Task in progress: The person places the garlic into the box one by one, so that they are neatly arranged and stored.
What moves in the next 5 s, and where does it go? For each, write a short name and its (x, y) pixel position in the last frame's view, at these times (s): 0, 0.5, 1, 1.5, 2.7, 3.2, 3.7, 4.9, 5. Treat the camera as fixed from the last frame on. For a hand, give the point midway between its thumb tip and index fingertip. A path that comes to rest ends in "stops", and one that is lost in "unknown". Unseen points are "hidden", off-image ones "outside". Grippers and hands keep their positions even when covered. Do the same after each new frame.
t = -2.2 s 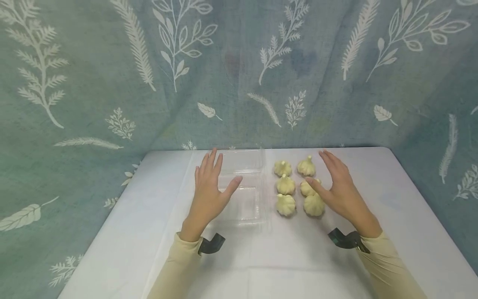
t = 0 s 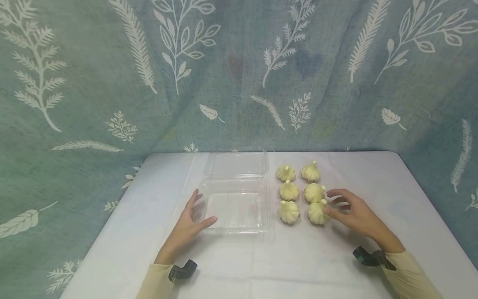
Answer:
garlic bulb: (317, 213) (318, 213) (317, 213) (317, 213) (314, 206) (305, 199) (290, 194) (251, 187) (249, 186)
right hand: (315, 201) (313, 210) (312, 212) (311, 212) (311, 205) (303, 198) (289, 193) (249, 186) (247, 185)

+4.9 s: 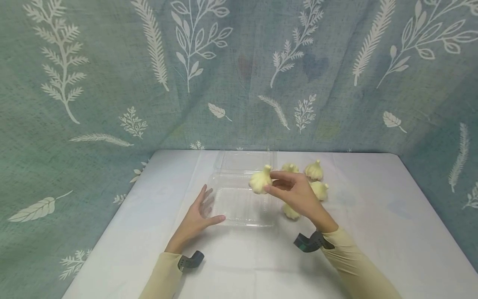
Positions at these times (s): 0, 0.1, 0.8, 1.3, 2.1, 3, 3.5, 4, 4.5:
garlic bulb: (261, 181) (258, 180) (241, 178) (236, 176) (228, 174) (224, 185) (224, 189) stops
right hand: (257, 181) (256, 180) (238, 179) (230, 176) (222, 175) (217, 186) stops

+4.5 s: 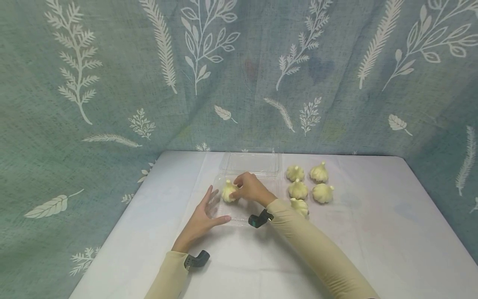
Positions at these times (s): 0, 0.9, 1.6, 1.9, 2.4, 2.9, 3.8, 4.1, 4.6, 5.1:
right hand: (224, 190) (232, 177) (260, 163) (276, 162) (298, 161) (317, 163) (322, 174) (322, 179) (318, 188) (315, 190)

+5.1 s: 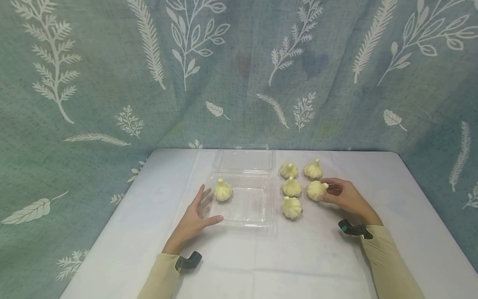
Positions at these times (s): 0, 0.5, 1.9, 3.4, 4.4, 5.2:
garlic bulb: (317, 190) (317, 191) (317, 184) (291, 182) (255, 185) (238, 188)
right hand: (309, 188) (309, 189) (310, 183) (285, 182) (251, 182) (234, 185)

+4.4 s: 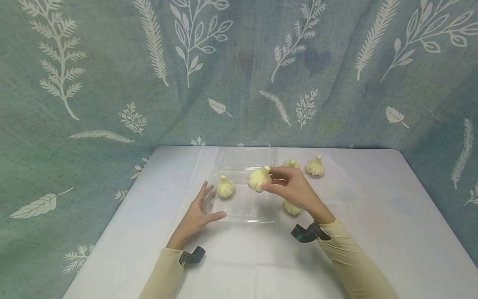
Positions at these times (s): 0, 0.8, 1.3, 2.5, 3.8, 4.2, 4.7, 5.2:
garlic bulb: (259, 179) (244, 183) (237, 187) (227, 198) (222, 203) (221, 203) (221, 203) (224, 206)
right hand: (253, 179) (237, 182) (230, 186) (218, 198) (215, 204) (213, 205) (213, 205) (217, 200)

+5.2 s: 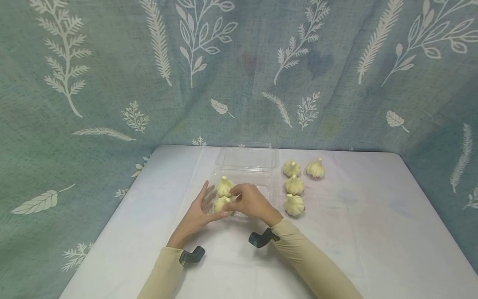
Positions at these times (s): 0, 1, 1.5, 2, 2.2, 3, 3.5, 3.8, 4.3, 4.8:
right hand: (218, 200) (252, 170) (279, 162) (304, 153) (312, 151) (325, 156) (323, 164) (319, 167) (312, 169) (311, 169)

